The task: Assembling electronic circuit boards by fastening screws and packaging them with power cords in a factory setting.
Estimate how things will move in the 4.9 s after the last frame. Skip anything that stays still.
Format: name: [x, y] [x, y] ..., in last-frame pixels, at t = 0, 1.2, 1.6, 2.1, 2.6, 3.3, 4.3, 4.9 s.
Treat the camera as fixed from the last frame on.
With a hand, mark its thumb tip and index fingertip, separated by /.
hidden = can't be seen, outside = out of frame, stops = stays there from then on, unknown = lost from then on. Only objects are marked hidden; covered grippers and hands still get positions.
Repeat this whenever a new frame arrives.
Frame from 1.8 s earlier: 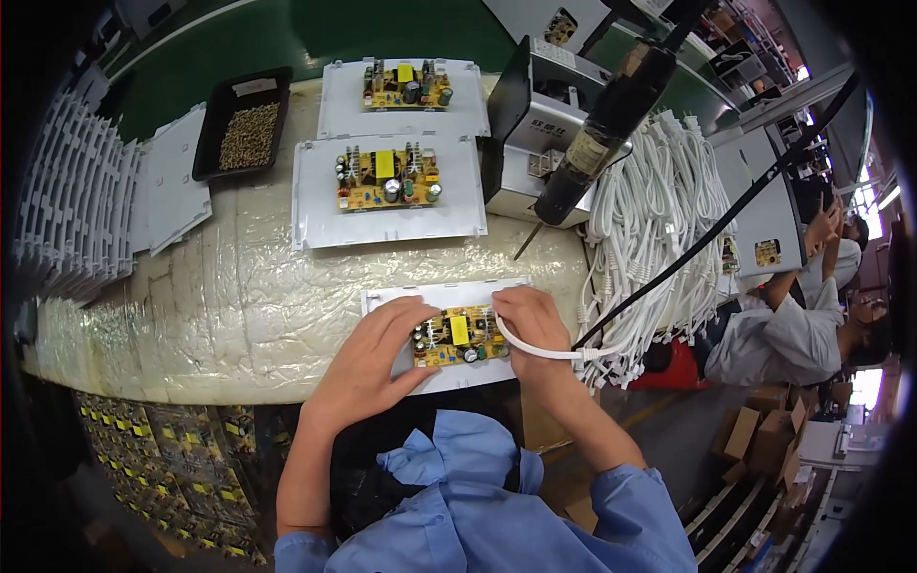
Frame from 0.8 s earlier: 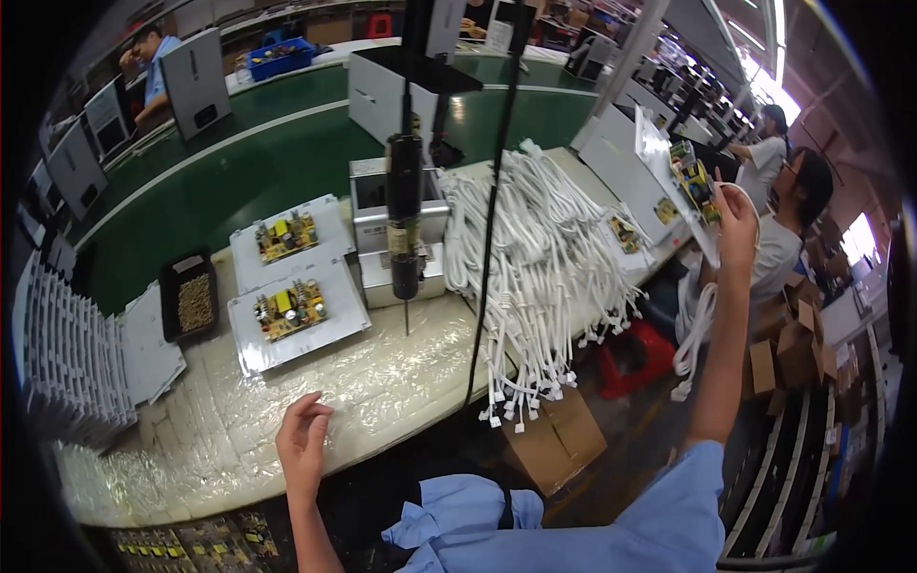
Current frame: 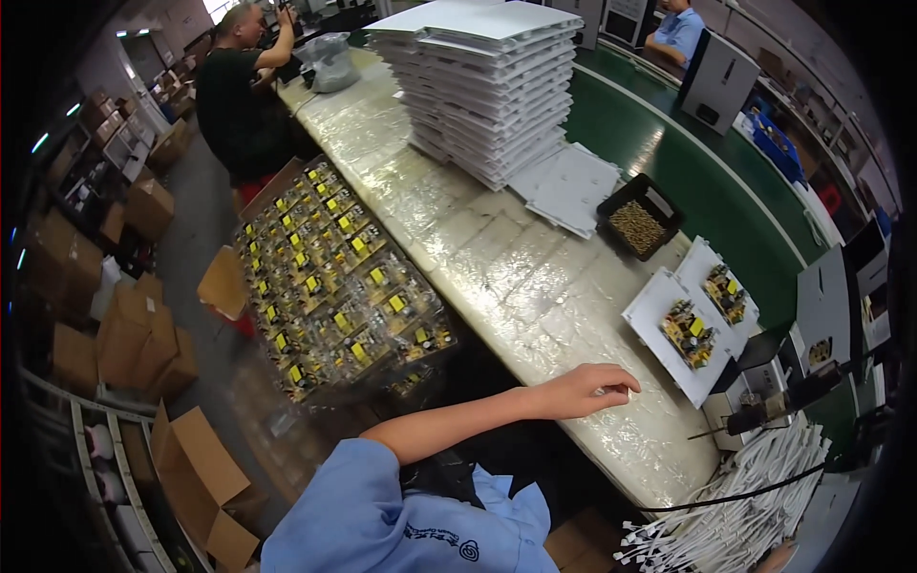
black electric screwdriver: [781, 404] [781, 404] [781, 404] [781, 404] [781, 404] [781, 404] [833, 426] [772, 443]
white plastic panel: [570, 189] [574, 192] [562, 216] [612, 440] [639, 405] stops
yellow circuit board: hidden [322, 293] [322, 269] [522, 333] [616, 400] [621, 408] [650, 403] [650, 403]
left hand: [619, 398]/[631, 388] [329, 290]/[328, 287] [306, 278]/[311, 272] [499, 355]/[513, 342] [587, 421]/[608, 410] [583, 421]/[622, 378] [609, 415]/[645, 370] [610, 413]/[648, 372]

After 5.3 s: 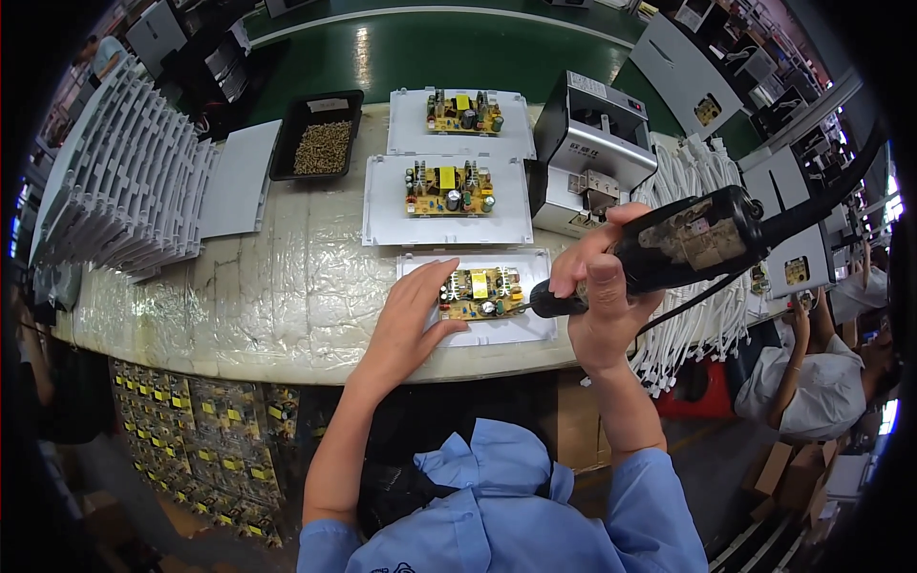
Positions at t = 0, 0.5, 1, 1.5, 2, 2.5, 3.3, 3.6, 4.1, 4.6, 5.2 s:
black electric screwdriver: [656, 251] [632, 257] [573, 243] [612, 240] [715, 165] [592, 232] [744, 189] [717, 168] [634, 226] [637, 249] [627, 266]
right hand: [590, 257]/[607, 207] [512, 303]/[548, 253] [482, 316]/[508, 272] [514, 287]/[543, 234] [665, 127]/[681, 125] [514, 228]/[536, 197] [707, 140]/[715, 131] [672, 129]/[684, 130] [551, 225]/[574, 199] [557, 253]/[587, 219] [516, 300]/[543, 253]

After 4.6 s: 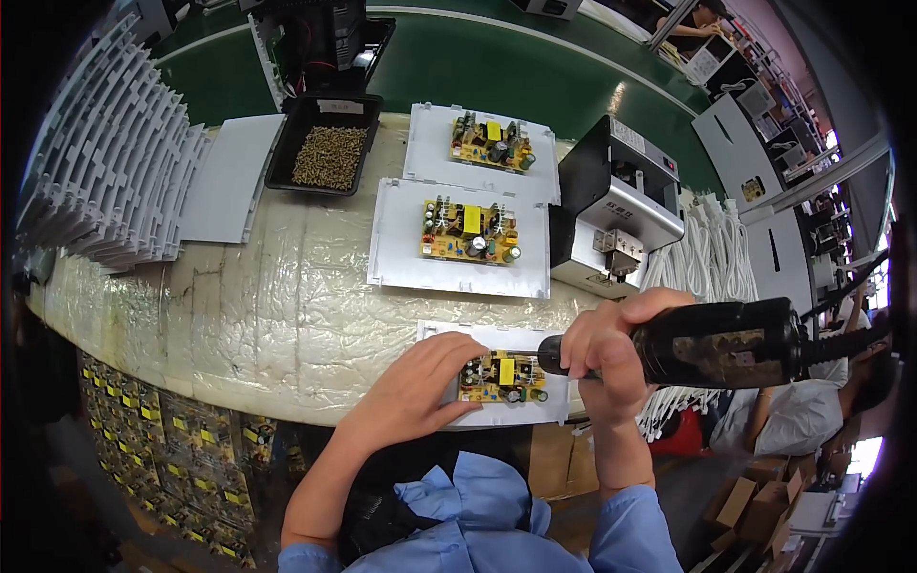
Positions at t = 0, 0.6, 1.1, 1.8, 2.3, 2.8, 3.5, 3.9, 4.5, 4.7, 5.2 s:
black electric screwdriver: [681, 347] [664, 359] [543, 294] [672, 277] [726, 306] [693, 331] [674, 350] [673, 345] [664, 389] [649, 388] [669, 383]
left hand: [475, 407]/[483, 350] [475, 408]/[483, 351] [454, 399]/[455, 338] [472, 400]/[473, 349] [489, 421]/[496, 369] [491, 424]/[499, 365] unknown
right hand: [603, 340]/[633, 302] [548, 378]/[585, 336] [493, 392]/[481, 281] [575, 325]/[589, 231] [825, 339]/[731, 210] [784, 369]/[706, 238] [762, 413]/[684, 265] [751, 401]/[722, 244] [714, 457]/[716, 310] [636, 350]/[695, 299] [710, 397]/[713, 319]

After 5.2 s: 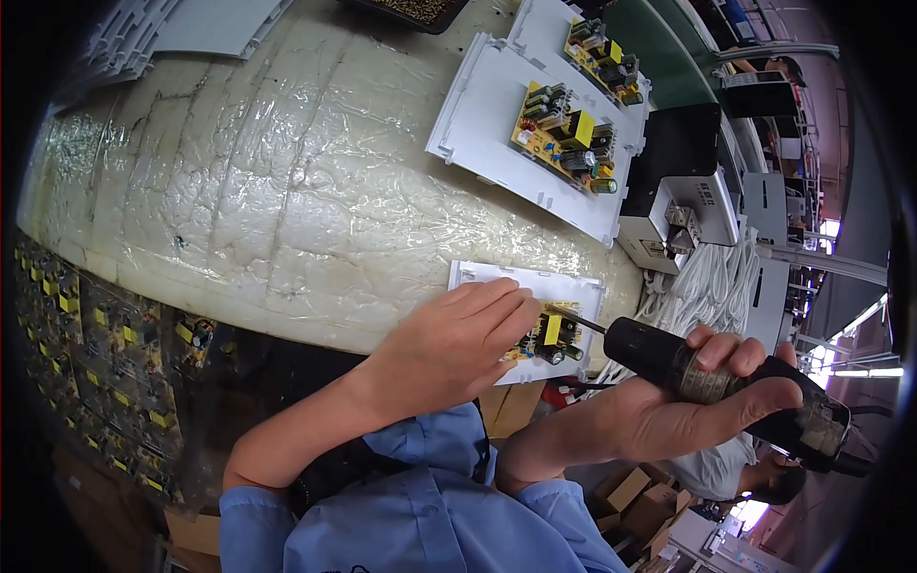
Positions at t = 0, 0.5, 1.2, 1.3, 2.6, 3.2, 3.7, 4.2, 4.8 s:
black electric screwdriver: [725, 384] [730, 376] [718, 382] [724, 383] [732, 216] stops
white plastic panel: [526, 322] [526, 322] [526, 322] [526, 322] [536, 325] [540, 331] [529, 344] stops
white power cord: hidden hidden hidden hidden hidden [718, 355] [686, 344] [667, 333] [662, 342]
left hand: [503, 367]/[537, 301] [506, 364]/[535, 302] [503, 365]/[532, 301] [507, 366]/[537, 303] [492, 351]/[522, 283] [497, 350]/[531, 252] [489, 368]/[531, 302] [493, 369]/[533, 304] [498, 369]/[539, 304]
right hand: [790, 415]/[787, 346] [797, 469]/[796, 322] [750, 333]/[762, 334] [744, 329]/[762, 323] [681, 363]/[684, 364] [696, 404]/[688, 388] [603, 375]/[601, 362] [577, 336]/[580, 325] [575, 342]/[579, 330]

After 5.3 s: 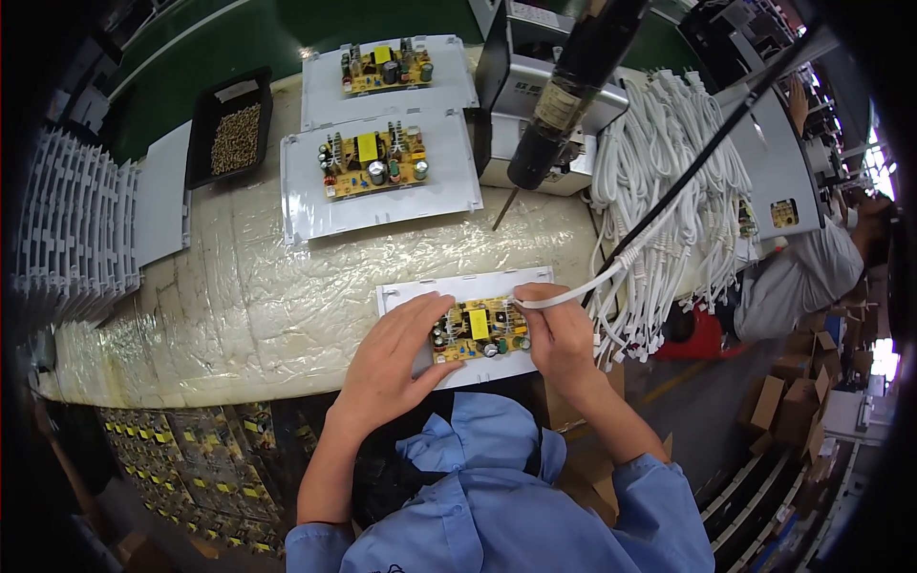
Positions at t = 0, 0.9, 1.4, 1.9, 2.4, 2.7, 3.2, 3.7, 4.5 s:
white plastic panel: [467, 328] [612, 377] [800, 273] [772, 210] hidden hidden hidden hidden hidden
yellow circuit board: [480, 329] [625, 392] [805, 268] [773, 201] [761, 214] [747, 229] stops
white power cord: [630, 251] [743, 291] [729, 192] hidden hidden hidden hidden hidden hidden
white plastic panel: [163, 195] [163, 195] [163, 195] [163, 195] [163, 195] [163, 195] [144, 172] [118, 225] [393, 293]
left hand: [456, 365]/[449, 300] [374, 316]/[363, 266] [380, 320]/[378, 282] [398, 314]/[396, 282] [286, 294]/[270, 270] [199, 210]/[166, 199] [156, 207]/[153, 207] [96, 305]/[105, 291] [187, 469]/[185, 465]
right hand: [528, 306]/[523, 292] [673, 362]/[667, 349] [837, 265]/[837, 262] [771, 191]/[767, 196] [743, 322]/[750, 300] [475, 347]/[459, 347] [445, 333]/[431, 334] [455, 329]/[442, 324] [461, 320]/[447, 282]

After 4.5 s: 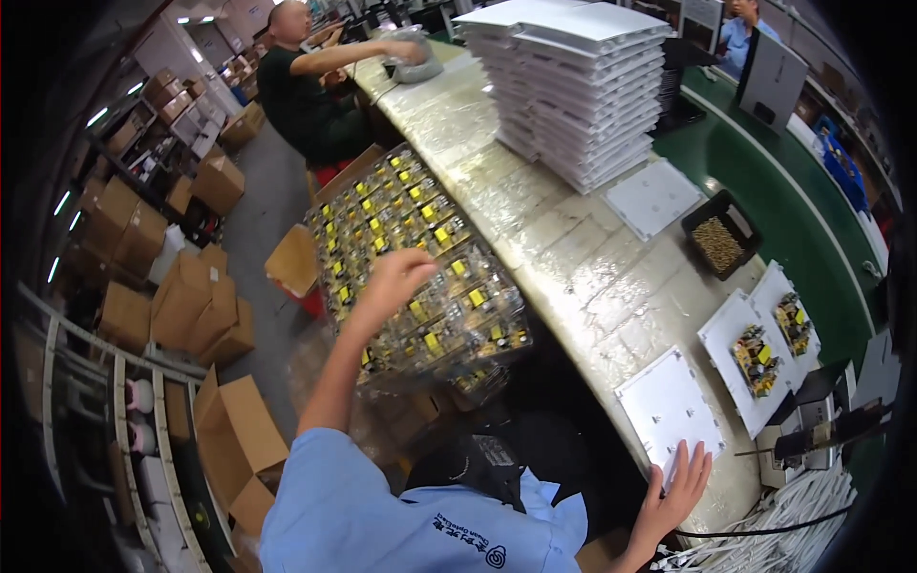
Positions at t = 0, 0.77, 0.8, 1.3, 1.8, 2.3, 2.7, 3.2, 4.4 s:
black electric screwdriver: [831, 430] [831, 430] [831, 430] [831, 430] [831, 430] [831, 430] [831, 430] [831, 430] [800, 507]
yellow circuit board: hidden [354, 326] [354, 327] [417, 297] [685, 418] [680, 418] [678, 428] [708, 439] [708, 439]
left hand: [432, 270]/[430, 267] [364, 339]/[359, 327] [364, 338]/[359, 327] [398, 310]/[398, 303] [672, 437]/[688, 430] [647, 423]/[690, 385] [648, 436]/[687, 398] [656, 440]/[696, 400] [673, 447]/[713, 410]

